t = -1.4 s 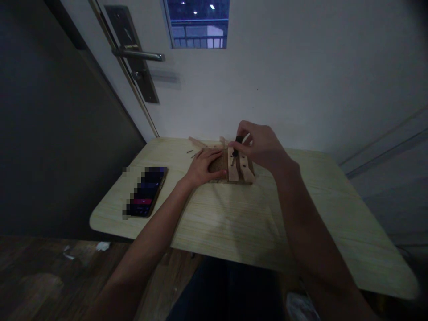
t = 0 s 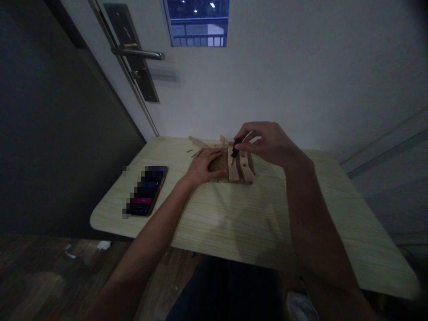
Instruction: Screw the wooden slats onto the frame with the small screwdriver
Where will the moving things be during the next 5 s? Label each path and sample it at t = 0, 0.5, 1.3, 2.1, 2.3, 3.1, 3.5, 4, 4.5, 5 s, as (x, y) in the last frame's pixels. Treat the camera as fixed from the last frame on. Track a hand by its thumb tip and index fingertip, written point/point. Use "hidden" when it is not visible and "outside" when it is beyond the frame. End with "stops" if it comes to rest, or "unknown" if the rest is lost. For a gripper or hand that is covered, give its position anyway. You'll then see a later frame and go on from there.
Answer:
right hand: (235, 146)/(237, 143) (237, 144)/(229, 142) (231, 145)/(231, 140) (235, 143)/(230, 139) (237, 146)/(226, 139) (236, 144)/(234, 140) (232, 146)/(242, 143) (237, 142)/(230, 138) (238, 143)/(232, 137) (232, 144)/(231, 135)

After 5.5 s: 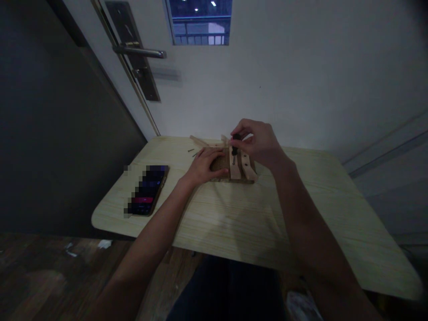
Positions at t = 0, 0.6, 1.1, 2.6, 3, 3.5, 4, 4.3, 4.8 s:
right hand: (227, 142)/(233, 139) (236, 141)/(231, 135) (234, 143)/(231, 138) (229, 146)/(240, 143) (239, 140)/(229, 137) (236, 142)/(230, 139) (228, 145)/(234, 145) (236, 139)/(227, 141) (236, 140)/(233, 137)

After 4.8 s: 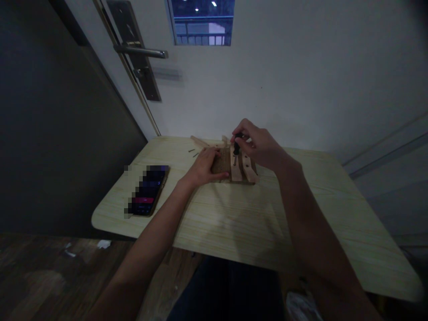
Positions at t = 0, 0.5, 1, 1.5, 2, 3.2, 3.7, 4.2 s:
right hand: (238, 141)/(234, 138) (227, 145)/(236, 141) (238, 140)/(233, 141) (229, 144)/(242, 141) (243, 139)/(231, 133) (240, 142)/(233, 135) (233, 143)/(231, 139) (236, 143)/(234, 139)

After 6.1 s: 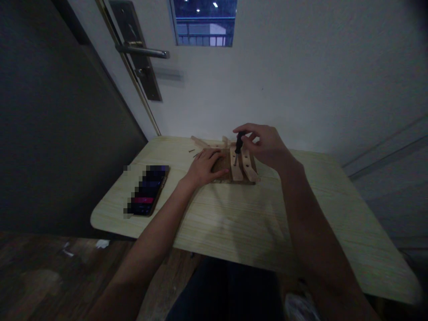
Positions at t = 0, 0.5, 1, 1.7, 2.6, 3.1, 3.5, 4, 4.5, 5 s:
right hand: (244, 139)/(233, 134) (231, 144)/(238, 141) (237, 143)/(233, 140) (232, 148)/(230, 144) (233, 144)/(231, 141) (230, 144)/(242, 142) (237, 144)/(229, 140) (229, 143)/(239, 140) (236, 145)/(230, 141) (232, 145)/(232, 139)

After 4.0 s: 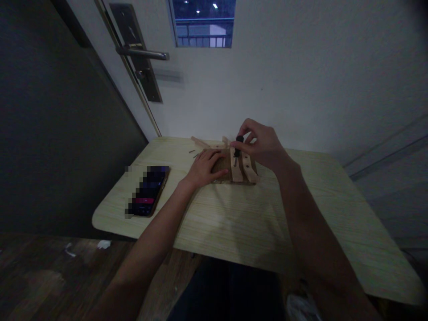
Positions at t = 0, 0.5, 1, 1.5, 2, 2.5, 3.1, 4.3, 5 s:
right hand: (229, 144)/(239, 141) (236, 145)/(230, 142) (232, 145)/(232, 139) (237, 142)/(230, 140) (233, 144)/(234, 139) (224, 144)/(243, 143) (235, 147)/(230, 142) (226, 144)/(246, 142) (236, 147)/(231, 138)

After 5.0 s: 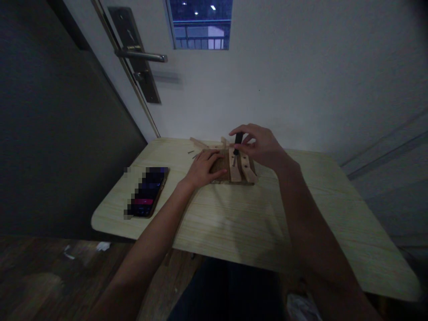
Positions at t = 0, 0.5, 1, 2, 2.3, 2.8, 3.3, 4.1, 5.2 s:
right hand: (235, 147)/(230, 138) (229, 151)/(228, 139) (233, 151)/(224, 138) (229, 141)/(226, 144) (226, 143)/(228, 146) (231, 147)/(223, 142) (223, 146)/(235, 148) (224, 145)/(243, 146) (224, 150)/(241, 147)

